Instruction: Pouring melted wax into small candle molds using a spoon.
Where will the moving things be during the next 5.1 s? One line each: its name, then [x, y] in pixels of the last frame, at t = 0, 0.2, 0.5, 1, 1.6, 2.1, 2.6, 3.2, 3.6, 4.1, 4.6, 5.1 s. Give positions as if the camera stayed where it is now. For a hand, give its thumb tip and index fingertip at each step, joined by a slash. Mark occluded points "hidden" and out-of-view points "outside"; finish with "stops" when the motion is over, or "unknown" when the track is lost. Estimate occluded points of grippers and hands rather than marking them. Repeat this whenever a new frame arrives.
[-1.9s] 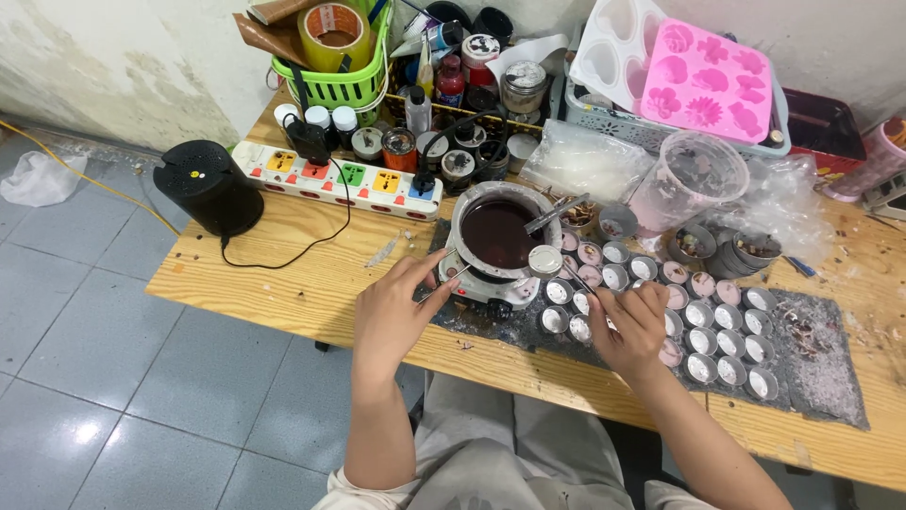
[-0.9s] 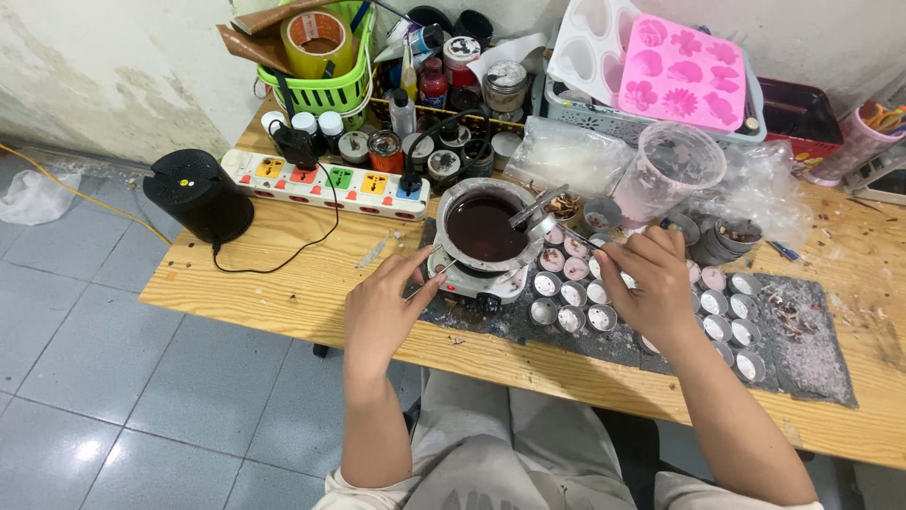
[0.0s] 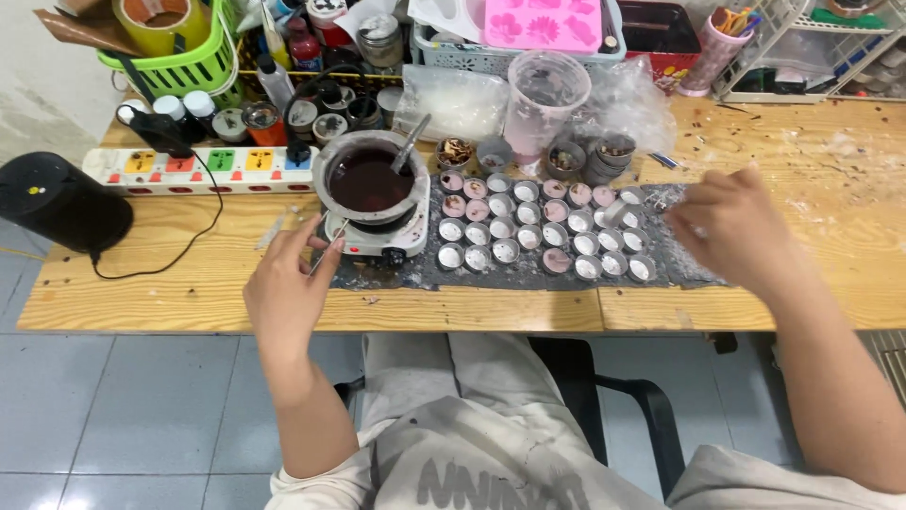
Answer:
metal spoon: [409, 144] [409, 144] [409, 144] [409, 144] [409, 144] [387, 153] [372, 154] [402, 159] [412, 152] [387, 165] [376, 167] [374, 168]
small metal tealight cup: [609, 215] [557, 257] [525, 263] stops
thin metal tweezers: [651, 215] [593, 250] [544, 252] [553, 246] [535, 199] hidden hidden hidden hidden hidden hidden hidden
right hand: [665, 221]/[679, 223] [609, 250]/[620, 249] [562, 266]/[571, 268] [557, 255]/[579, 251] [539, 204]/[544, 181] [414, 148]/[401, 153] [407, 155]/[393, 156] [429, 146]/[421, 156] [453, 121]/[439, 140] [423, 174]/[418, 170] [415, 173]/[407, 173] [417, 176]/[406, 176]

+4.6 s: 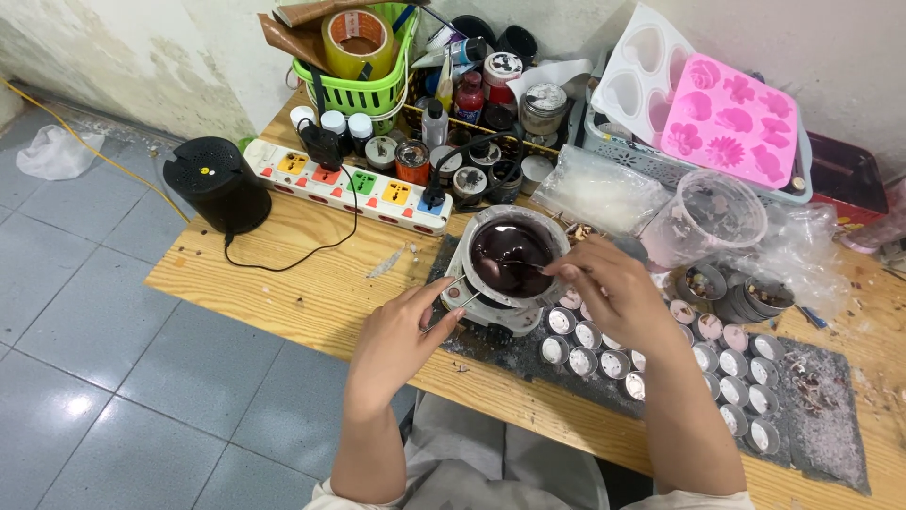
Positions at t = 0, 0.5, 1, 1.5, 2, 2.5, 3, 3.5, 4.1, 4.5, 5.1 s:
metal spoon: [535, 266] [534, 267] [532, 267] [539, 268] [539, 268] [536, 264] [550, 263] [562, 245] [559, 251] [556, 250] [571, 244]
right hand: [560, 271]/[550, 267] [561, 275]/[549, 270] [558, 274]/[546, 269] [565, 271]/[554, 268] [564, 269]/[555, 269] [560, 270]/[550, 268] [571, 247]/[558, 254] [619, 223]/[595, 233] [586, 228]/[563, 240] [613, 218]/[587, 232] [637, 214]/[609, 228]

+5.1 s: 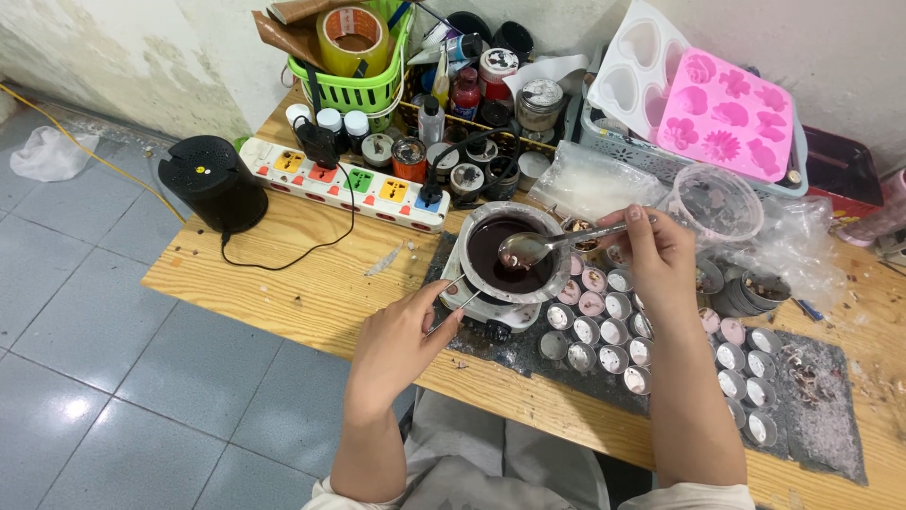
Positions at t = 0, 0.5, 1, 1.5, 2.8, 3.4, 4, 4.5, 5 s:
metal spoon: [566, 238] [574, 232] [574, 233] [576, 236] [570, 298] stops
right hand: [632, 207]/[604, 221] [642, 207]/[613, 221] [639, 211]/[611, 223] [645, 216]/[618, 225] [622, 336]/[603, 321] [618, 347]/[597, 324] [619, 346]/[597, 324] [622, 354]/[598, 328] [611, 367]/[590, 332]

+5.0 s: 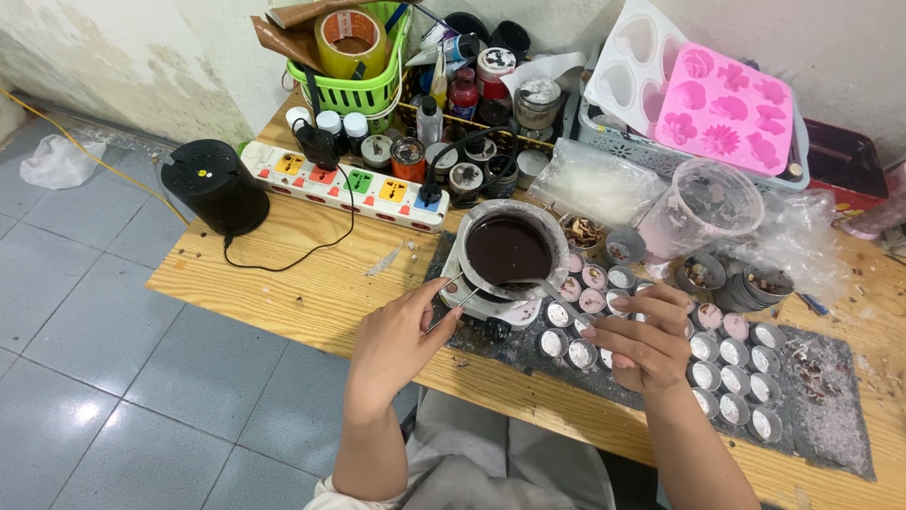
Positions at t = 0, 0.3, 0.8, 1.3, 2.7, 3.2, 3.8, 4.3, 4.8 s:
metal spoon: [566, 302] [570, 273] [574, 272] [579, 272] [565, 253] stops
metal melting pot with wire handle: [511, 249] [511, 249] [511, 249] [511, 249] [511, 257] [505, 255] [501, 247] [506, 244] [495, 240]
thin metal tweezers: hidden hidden hidden hidden hidden [574, 319] [728, 377] [817, 411] [813, 396]
left hand: [459, 314]/[443, 283] [458, 315]/[444, 283] [460, 316]/[444, 282] [461, 315]/[445, 282] [488, 361]/[470, 315] [487, 362]/[467, 316] [469, 334]/[447, 314] [469, 329]/[454, 316] [435, 310]/[428, 304]
right hand: [608, 364]/[587, 330] [644, 274]/[612, 277] [649, 259]/[621, 264] [659, 272]/[626, 273] [659, 330]/[671, 318] [580, 324]/[582, 320] [747, 377]/[753, 374] [833, 422]/[836, 422] [820, 410]/[829, 405]

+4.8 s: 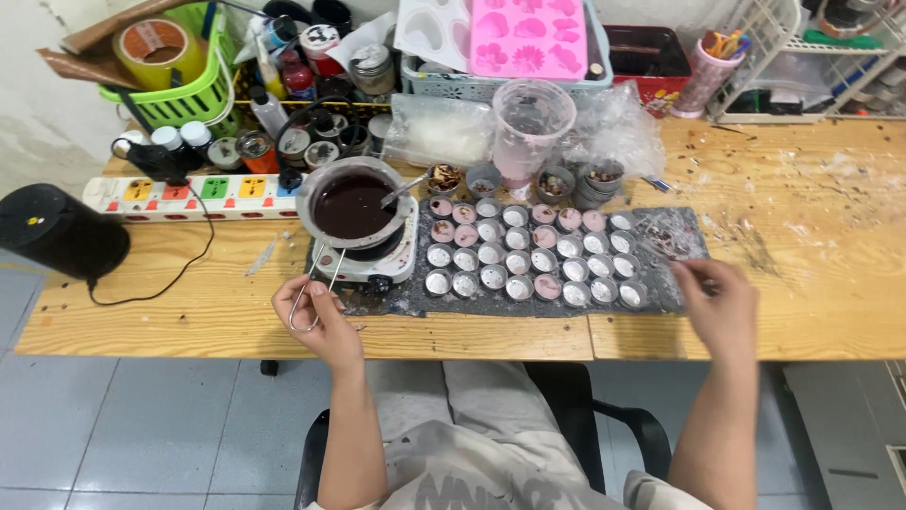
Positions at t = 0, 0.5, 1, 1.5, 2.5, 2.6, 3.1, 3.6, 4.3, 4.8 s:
metal spoon: [403, 188] [403, 188] [373, 200] [387, 198] [397, 202] [406, 207] [400, 197] [403, 204] [394, 190] [404, 198]
metal melting pot with wire handle: [353, 203] [361, 205] [359, 205] [373, 215] stops
thin metal tweezers: [665, 258] [529, 258] [526, 261] hidden hidden hidden hidden hidden hidden hidden
left hand: [315, 284]/[308, 280] [293, 266]/[291, 261] [291, 274]/[298, 263] [296, 278]/[304, 266] [298, 276]/[308, 264] stops
right hand: [675, 268]/[682, 263] [526, 263]/[533, 250] [397, 201]/[388, 189] [419, 184]/[409, 189] [432, 186]/[423, 198] [441, 180]/[429, 194] [449, 166]/[436, 179] [437, 176]/[429, 191] [450, 160]/[440, 173] [438, 172]/[425, 186]

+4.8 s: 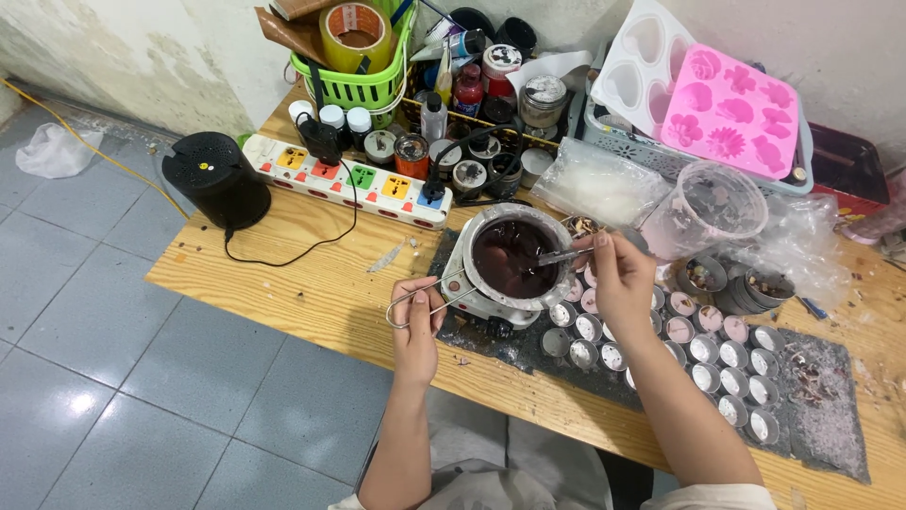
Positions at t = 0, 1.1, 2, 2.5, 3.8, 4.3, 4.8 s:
metal spoon: [562, 255] [564, 243] [566, 254] [568, 266] [570, 274] [564, 257] [566, 257]
right hand: [600, 235]/[578, 243] [599, 249]/[588, 251] [630, 229]/[601, 242] [609, 244]/[588, 255] [628, 262]/[602, 271] [635, 226]/[607, 240] [597, 247]/[586, 248]

